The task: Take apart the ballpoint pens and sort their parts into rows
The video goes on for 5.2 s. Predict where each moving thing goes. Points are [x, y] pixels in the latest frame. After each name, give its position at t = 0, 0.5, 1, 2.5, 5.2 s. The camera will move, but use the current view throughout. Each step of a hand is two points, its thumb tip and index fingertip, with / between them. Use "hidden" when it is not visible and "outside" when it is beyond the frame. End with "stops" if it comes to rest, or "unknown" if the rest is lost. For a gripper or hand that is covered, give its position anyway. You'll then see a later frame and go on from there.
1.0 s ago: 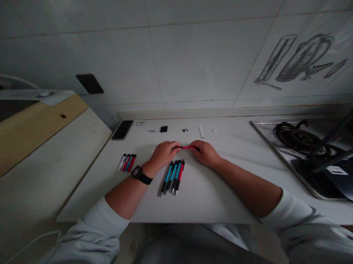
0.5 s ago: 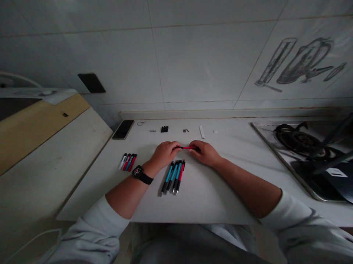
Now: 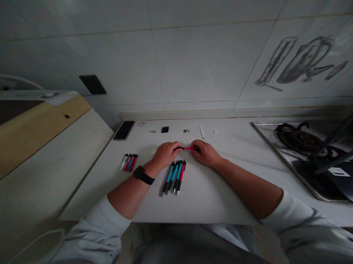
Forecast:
red pen barrel: [188, 148] [188, 149] [192, 148] [212, 133] [136, 162]
right hand: [192, 150]/[190, 149] [193, 149]/[191, 149] [191, 150]/[189, 150] [214, 134]/[217, 133] [143, 142]/[143, 145]

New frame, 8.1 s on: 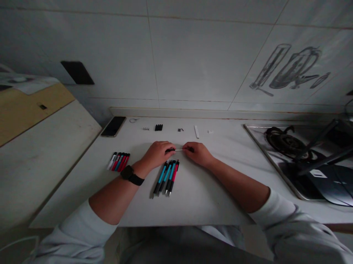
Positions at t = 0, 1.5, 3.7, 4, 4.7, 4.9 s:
black pen grip section: [171, 150] [168, 149] [166, 145] [165, 144] [176, 144] [176, 144]
thin white ink refill: [180, 150] [201, 129] hidden hidden hidden hidden
left hand: [175, 152]/[176, 150] [171, 150]/[172, 150] [170, 146]/[170, 145] [169, 146]/[169, 138] [174, 146]/[176, 148] [172, 144]/[171, 151]
right hand: [185, 151]/[183, 152] [202, 124]/[202, 127] unknown

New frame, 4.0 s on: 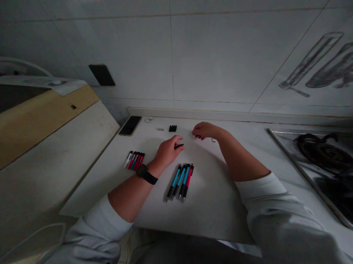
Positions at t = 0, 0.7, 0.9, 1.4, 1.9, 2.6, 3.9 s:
black pen grip section: [179, 146] [190, 147] [191, 147] [189, 147] stops
left hand: [183, 148]/[183, 140] [188, 149]/[190, 151] [187, 146]/[185, 153] [185, 143]/[181, 153] [185, 142]/[181, 153] [157, 123]/[155, 125] [161, 125]/[162, 120]
right hand: [192, 136]/[195, 138] [193, 144]/[196, 153] [192, 143]/[194, 153] [191, 142]/[191, 151] [189, 148]/[190, 144] [190, 147]/[189, 144] [188, 148]/[187, 145]

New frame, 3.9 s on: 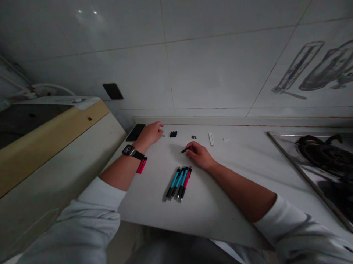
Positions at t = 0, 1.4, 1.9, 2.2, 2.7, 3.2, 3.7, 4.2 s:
red pen barrel: [188, 178] [188, 178] [187, 179] [189, 178] [197, 159] [194, 152] stops
black pen grip section: [185, 150] [177, 134] stops
black pen grip section: [183, 193] [183, 193] [182, 193] [182, 191] [188, 161] [184, 151] stops
left hand: [162, 131]/[163, 127] [181, 154]/[182, 151] [179, 153]/[180, 151] [179, 151]/[179, 149] [178, 145]/[179, 146] [186, 154]/[187, 151] [184, 155]/[186, 156] [185, 153]/[187, 153]
right hand: [187, 152]/[186, 149] [183, 131]/[182, 130] [195, 174]/[187, 173] [196, 175]/[189, 174] [203, 161]/[200, 160] [201, 155]/[198, 153] [199, 156]/[195, 155] [199, 155]/[195, 154]

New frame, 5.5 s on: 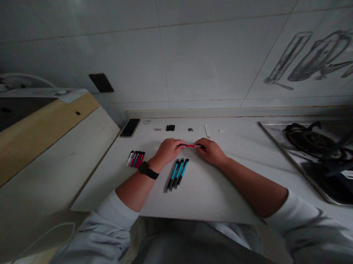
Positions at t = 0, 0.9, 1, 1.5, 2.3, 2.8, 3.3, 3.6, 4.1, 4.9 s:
red pen barrel: [192, 146] [192, 146] [193, 146] [191, 146] [192, 146] [192, 147] [195, 144] [197, 142] [206, 145] [205, 130]
right hand: [195, 147]/[194, 147] [196, 146]/[195, 148] [196, 147]/[195, 147] [195, 147]/[194, 149] [195, 148]/[194, 148] [196, 148]/[193, 148] [198, 145]/[196, 144] [200, 141]/[200, 141] [206, 145]/[206, 144] [211, 130]/[212, 130]

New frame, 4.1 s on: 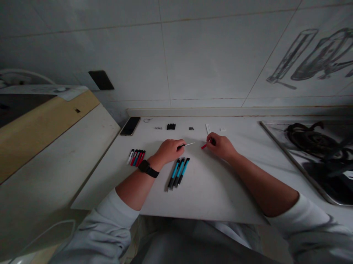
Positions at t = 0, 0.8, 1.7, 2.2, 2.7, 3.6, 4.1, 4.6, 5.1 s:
red pen barrel: [207, 144] [207, 129] [147, 156] [144, 159] stops
right hand: [208, 144]/[208, 143] [212, 130]/[213, 129] [146, 151]/[151, 153] [139, 155]/[144, 157] [147, 136]/[147, 136] [214, 136]/[213, 136] [227, 127]/[226, 128] [228, 127]/[225, 128] [196, 143]/[194, 143]

